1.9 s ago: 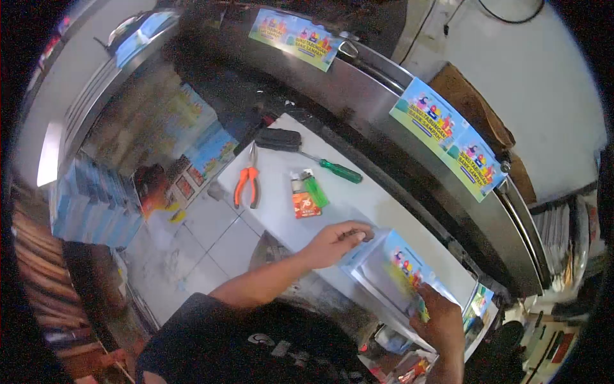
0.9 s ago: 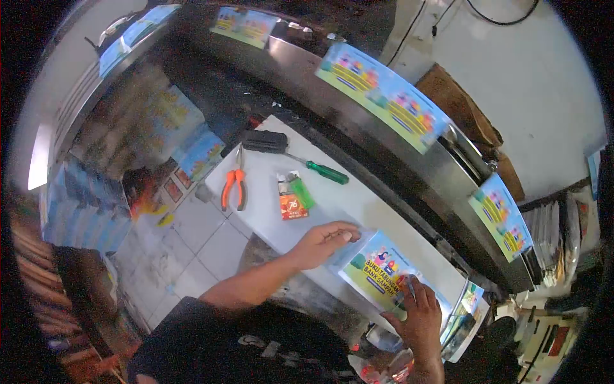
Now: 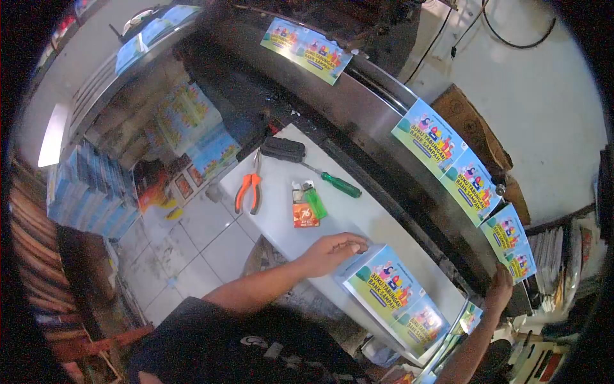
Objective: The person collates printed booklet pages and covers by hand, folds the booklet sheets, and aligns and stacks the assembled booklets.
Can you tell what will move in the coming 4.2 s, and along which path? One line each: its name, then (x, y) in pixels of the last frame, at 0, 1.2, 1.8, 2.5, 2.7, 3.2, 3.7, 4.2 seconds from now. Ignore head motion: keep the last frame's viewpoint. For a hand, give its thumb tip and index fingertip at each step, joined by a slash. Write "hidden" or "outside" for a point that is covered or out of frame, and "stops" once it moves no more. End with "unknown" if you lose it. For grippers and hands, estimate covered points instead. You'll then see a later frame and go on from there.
blue printed booklet: (509, 242) (306, 48) (306, 48) (306, 48) (306, 48) (306, 48) hidden hidden
blue printed booklet: (399, 300) (511, 239) (445, 157) stops
blue printed booklet: hidden (400, 300) (399, 293) (522, 229) (314, 48) stops
blue printed booklet: hidden hidden hidden (398, 298) (398, 298) (392, 289) (562, 217) (511, 252)
right hand: (498, 273)/(503, 262) (502, 267)/(507, 254) (389, 328)/(409, 298) (516, 265)/(524, 249) (480, 280)/(487, 270) (389, 325)/(410, 292) (549, 263)/(558, 249) (411, 315)/(432, 291)

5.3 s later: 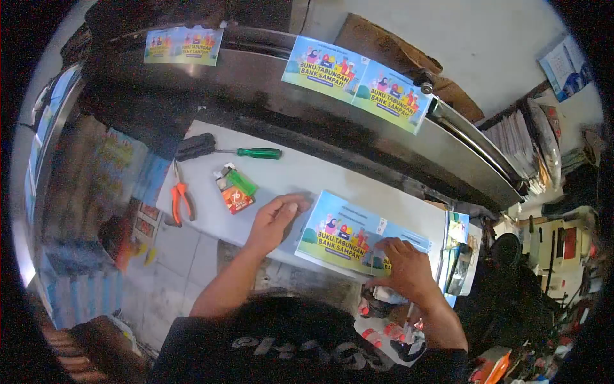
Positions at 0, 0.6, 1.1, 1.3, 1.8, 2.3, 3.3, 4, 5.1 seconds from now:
blue printed booklet: (355, 83) (350, 80) (318, 69) (339, 76) (344, 74) (344, 74) (344, 74) (344, 74) hidden
blue printed booklet: (365, 235) (368, 234) (368, 231) (367, 230) (476, 127) (453, 137) stops
blue printed booklet: hidden hidden hidden hidden (375, 238) (362, 236) (467, 131) (171, 47) (171, 47)
blue printed booklet: hidden hidden hidden hidden hidden hidden (360, 240) (355, 228) (335, 73)
left hand: (294, 206)/(303, 198) (295, 48)/(280, 42) (259, 37)/(254, 37) (283, 47)/(275, 41) (299, 199)/(294, 181) (303, 216)/(300, 201) (297, 220)/(300, 209) stops
right hand: (371, 282)/(381, 248) (373, 277)/(380, 244) (371, 278)/(380, 244) (376, 273)/(379, 246) (491, 160)/(487, 136) (382, 277)/(389, 244) (476, 170)/(477, 153) (382, 264)/(381, 240) (373, 270)/(378, 234)

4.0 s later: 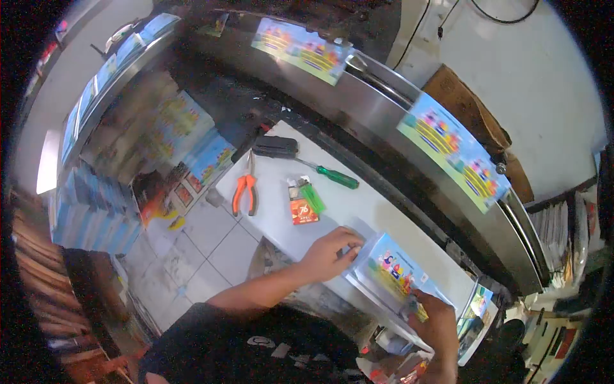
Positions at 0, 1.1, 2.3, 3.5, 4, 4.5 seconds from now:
blue printed booklet: (403, 276) (425, 127) stops
blue printed booklet: hidden (393, 278) (514, 225) stops
blue printed booklet: hidden hidden (396, 279) (403, 290) stops
left hand: (356, 252)/(359, 246) (354, 251)/(360, 244) (354, 249)/(360, 243) (353, 240)/(354, 235) (347, 243)/(349, 235) (438, 350)/(449, 343)
right hand: (410, 315)/(418, 293) (400, 318)/(417, 288) (392, 320)/(412, 287) (514, 211)/(542, 211) (500, 343)/(511, 342) (403, 381)/(404, 379)

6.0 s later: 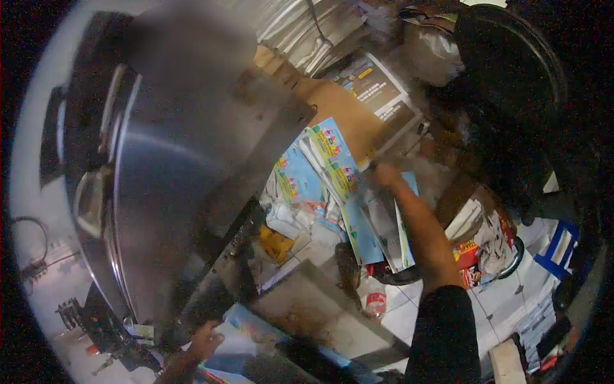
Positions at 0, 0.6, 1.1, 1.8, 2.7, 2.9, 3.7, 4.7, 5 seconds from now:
blue printed booklet: (334, 158) (334, 163) (368, 163) outside (208, 376) (208, 373) (234, 354) (128, 299) (128, 299)
left hand: (222, 338)/(218, 324) (218, 349)/(214, 333) (221, 335)/(217, 320) outside/(163, 379) outside outside outside (287, 363)/(293, 362) (282, 364)/(286, 362)
right hand: (365, 177)/(372, 166) (349, 194)/(359, 188) (394, 195)/(395, 183) outside outside outside outside (204, 379)/(187, 371) outside

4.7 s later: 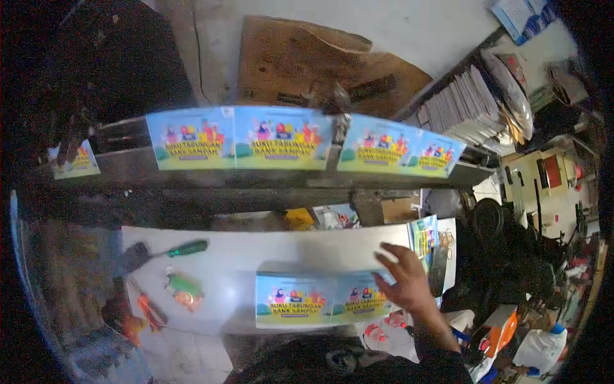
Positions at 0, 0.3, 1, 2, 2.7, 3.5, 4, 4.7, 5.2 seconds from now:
blue printed booklet: (401, 149) (401, 149) (401, 149) (401, 149) (401, 149) (217, 147) (104, 379) stops
blue printed booklet: (326, 298) (330, 313) (312, 336) (324, 344) (321, 357) (325, 353) (474, 148) (57, 309) (57, 309)
blue printed booklet: hidden hidden hidden hidden hidden hidden (323, 314) (307, 309) (302, 310)
left hand: (234, 340)/(240, 342) (223, 339)/(230, 340) (245, 323)/(242, 309) (232, 300)/(230, 291) (235, 298)/(233, 290) (162, 116)/(136, 113) (216, 298)/(194, 282) (249, 313)/(237, 302) (247, 318)/(237, 309)
right hand: (376, 277)/(377, 256) (338, 340)/(336, 316) (330, 342)/(328, 316) (329, 339)/(326, 311) (329, 339)/(327, 313) (333, 337)/(325, 312) (478, 180)/(484, 155) (340, 323)/(339, 297) (345, 324)/(336, 306)

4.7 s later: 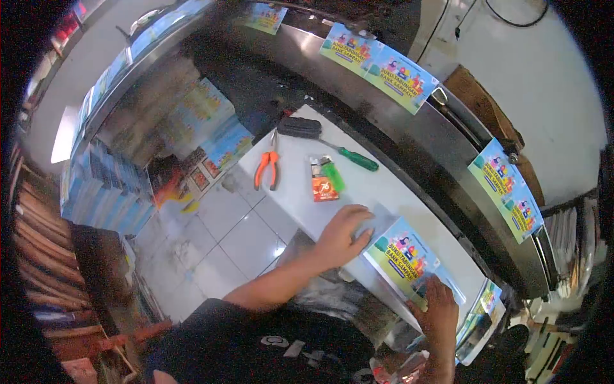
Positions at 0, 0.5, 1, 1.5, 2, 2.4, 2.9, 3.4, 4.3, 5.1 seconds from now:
blue printed booklet: (413, 264) (410, 261) (500, 226) (524, 213) stops
blue printed booklet: hidden hidden (414, 273) (414, 273) (407, 264) (488, 231) (467, 134) stops
blue printed booklet: hidden hidden hidden hidden hidden (413, 271) (413, 271) (417, 267) (531, 212) (455, 248)
right hand: (411, 305)/(431, 278) (414, 308)/(423, 285) (540, 254)/(542, 244) (510, 257)/(513, 243) (401, 307)/(419, 277) (526, 250)/(528, 241) (497, 260)/(500, 247) (402, 305)/(421, 270) (533, 238)/(537, 223) (498, 271)/(498, 262)

